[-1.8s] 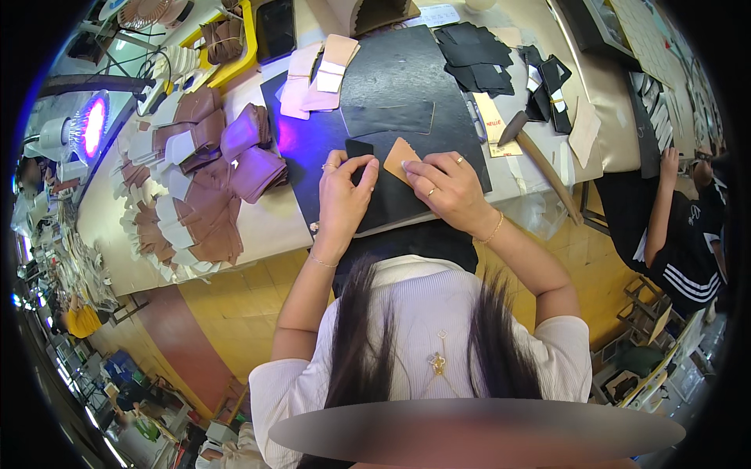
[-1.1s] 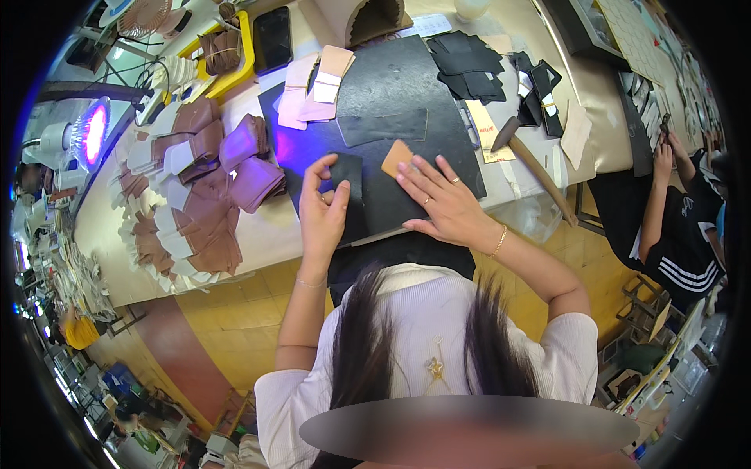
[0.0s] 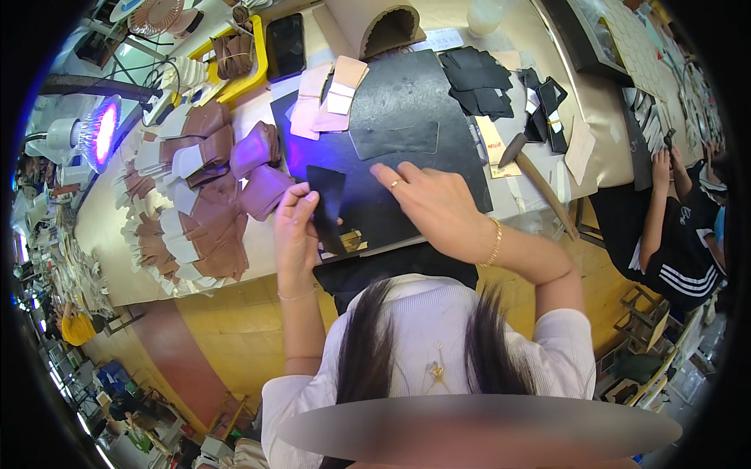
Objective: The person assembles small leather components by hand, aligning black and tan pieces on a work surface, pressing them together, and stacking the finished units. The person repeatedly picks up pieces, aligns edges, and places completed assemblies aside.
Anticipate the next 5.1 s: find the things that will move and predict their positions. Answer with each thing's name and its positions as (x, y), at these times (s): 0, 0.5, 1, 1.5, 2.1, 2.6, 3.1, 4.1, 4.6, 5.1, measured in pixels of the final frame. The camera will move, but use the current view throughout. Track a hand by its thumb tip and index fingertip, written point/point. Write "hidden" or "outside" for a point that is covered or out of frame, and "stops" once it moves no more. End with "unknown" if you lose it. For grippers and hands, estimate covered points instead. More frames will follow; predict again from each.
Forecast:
black leather piece: (327, 209) (331, 194) (353, 190) (415, 215) (406, 210) (396, 196) (395, 194) (397, 194) (413, 184) (401, 192)
tan leather piece: (434, 185) (441, 182) (418, 192) (412, 185) (400, 184) (400, 184) hidden hidden hidden hidden
left hand: (308, 191)/(309, 185) (318, 190)/(315, 170) (332, 173)/(331, 165) (409, 214)/(408, 200) (368, 209)/(360, 206) (359, 198)/(358, 208) (359, 198)/(356, 209) (362, 202)/(352, 214) (370, 235)/(369, 209) (378, 240)/(381, 204)
right hand: (404, 203)/(385, 174) (464, 194)/(470, 194) (449, 202)/(451, 190) (432, 216)/(429, 185) (439, 202)/(446, 202) (437, 186)/(441, 195) (436, 184)/(439, 193) (438, 186)/(449, 187) (372, 236)/(363, 194) (436, 217)/(446, 169)

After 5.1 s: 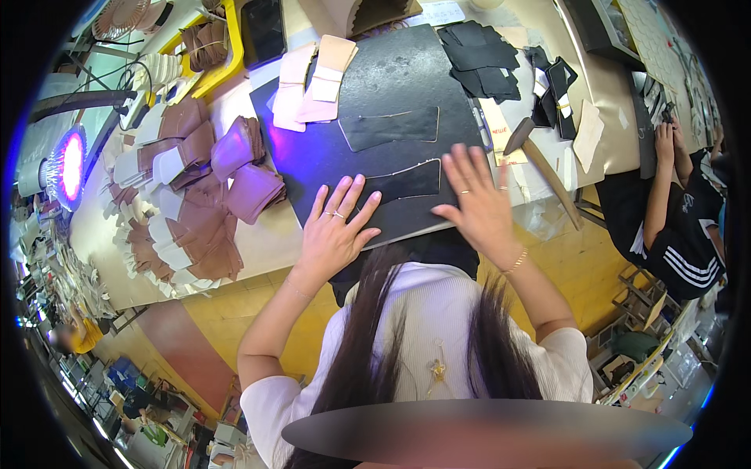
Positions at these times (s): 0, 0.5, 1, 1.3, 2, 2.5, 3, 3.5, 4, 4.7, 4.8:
wooden-handled hammer: (541, 164) (541, 169) (509, 186) (499, 215) (500, 187) (457, 198) (414, 200) (425, 221) (461, 219) (485, 182) (466, 177)
left hand: (376, 231)/(378, 195) (375, 229)/(372, 196) (368, 223)/(368, 200) (368, 223)/(367, 202) (368, 222)/(366, 201) (371, 222)/(366, 201) (360, 217)/(357, 203) (326, 206)/(317, 191) (351, 197)/(348, 179) (374, 197)/(372, 178) (372, 182)/(365, 157)
right hand: (436, 206)/(447, 156) (526, 147)/(529, 126) (478, 174)/(479, 148) (473, 196)/(466, 171) (471, 175)/(464, 149) (424, 185)/(415, 159) (382, 190)/(356, 168) (390, 218)/(364, 195) (433, 212)/(412, 185) (459, 171)/(455, 141) (437, 150)/(428, 122)

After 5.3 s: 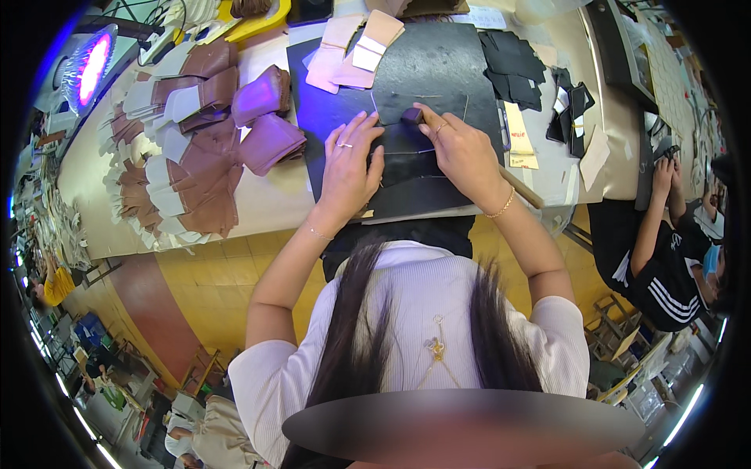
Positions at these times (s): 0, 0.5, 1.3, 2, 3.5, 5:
wooden-handled hammer: (465, 150) (449, 136) (456, 123) (463, 137) (525, 147) (498, 162)
left hand: (379, 151)/(378, 129) (371, 149)/(369, 130) (394, 154)/(388, 124) (392, 146)/(391, 124) (432, 150)/(424, 114) (400, 137)/(392, 110)
right hand: (422, 130)/(417, 102) (396, 117)/(388, 93) (416, 97)/(411, 77) (423, 101)/(418, 81) (494, 108)/(496, 92) (463, 129)/(459, 106)

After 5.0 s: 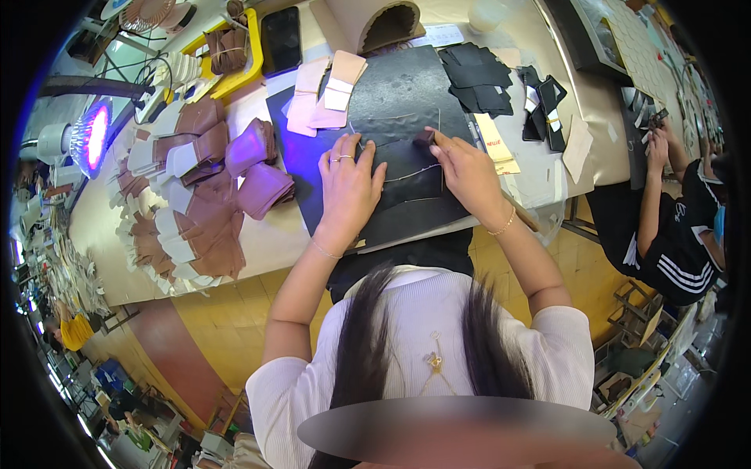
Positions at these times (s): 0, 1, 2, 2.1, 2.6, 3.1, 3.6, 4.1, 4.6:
black leather piece with tan backing: (395, 132) (381, 130) (401, 91) stops
wooden-handled hammer: (469, 175) (545, 187) stops
tan leather piece: hidden (576, 145) (576, 145) (576, 145) (578, 143) (468, 164) (421, 150) (422, 156) (406, 169)
left hand: (381, 167)/(370, 143) (393, 142)/(382, 120) (414, 108)/(412, 61) (419, 132)/(421, 87) (480, 282)/(515, 237) (431, 136)/(437, 125) (412, 157)/(408, 142) (408, 162)/(409, 151) (362, 148)/(362, 147)
right hand: (437, 149)/(429, 128) (552, 160)/(559, 152) (586, 165)/(582, 162) (584, 162)/(579, 159) (573, 146)/(580, 148) (495, 167)/(490, 146) (421, 158)/(424, 151) (418, 162)/(420, 159) (546, 172)/(546, 174)

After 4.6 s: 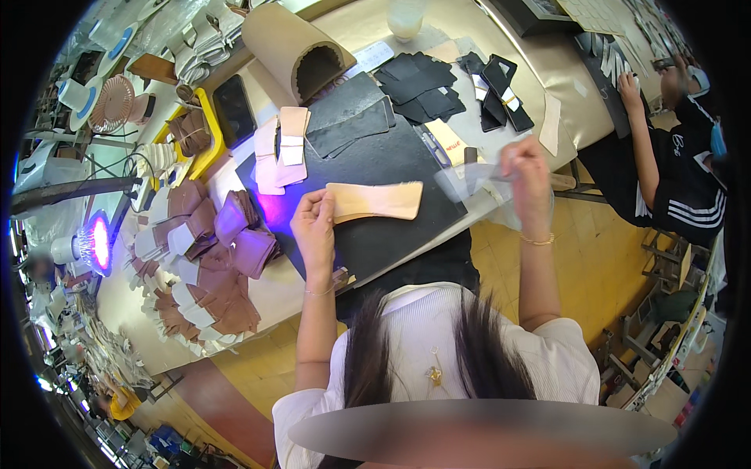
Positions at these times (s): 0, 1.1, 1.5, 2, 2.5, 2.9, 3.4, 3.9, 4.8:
tan leather piece: (374, 199) (386, 199) (392, 202) (404, 203) (395, 200) (393, 190) (403, 188) (424, 153) (380, 224)
tan leather piece: (358, 217) (393, 230) (374, 226) (388, 232) (381, 229) (385, 222) (381, 227) (351, 200) (361, 188)
translucent backing film: (469, 178) (408, 192) (535, 195) (527, 192) hidden hidden hidden hidden hidden
left hand: (329, 191)/(330, 190) (374, 195)/(373, 181) (361, 192)/(352, 187) (374, 194)/(361, 193) (364, 194)/(355, 194) (369, 188)/(359, 190) (364, 211)/(357, 205) (413, 234)/(387, 199) (391, 220)/(365, 184)
right hand: (510, 159)/(511, 161) (386, 193)/(385, 185) (545, 182)/(541, 171) (516, 193)/(525, 183) (477, 175)/(488, 163) (509, 206)/(514, 187) (410, 191)/(415, 184) (431, 143)/(429, 138) (403, 100)/(403, 92)

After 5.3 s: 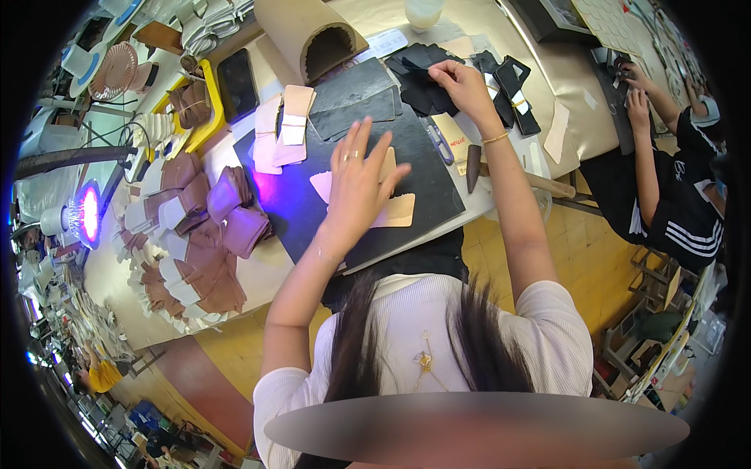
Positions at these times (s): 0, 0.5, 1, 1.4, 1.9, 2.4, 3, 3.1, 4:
black leather piece: (422, 82) (427, 80) (496, 60) (439, 111) (379, 219) (377, 217) stops
left hand: (402, 169)/(388, 133) (419, 70)/(418, 62) (408, 53)/(406, 40) (391, 105)/(394, 117) (343, 221)/(341, 232) (341, 219)/(339, 229) (343, 219)/(339, 230) (342, 219)/(339, 229) (358, 255)/(354, 222)
right hand: (429, 71)/(430, 73) (428, 66)/(431, 70) (521, 54)/(523, 49) (487, 98)/(488, 93) (415, 207)/(423, 211) (412, 207)/(421, 215) (413, 208)/(421, 218) (413, 208)/(421, 217) (399, 256)/(387, 206)

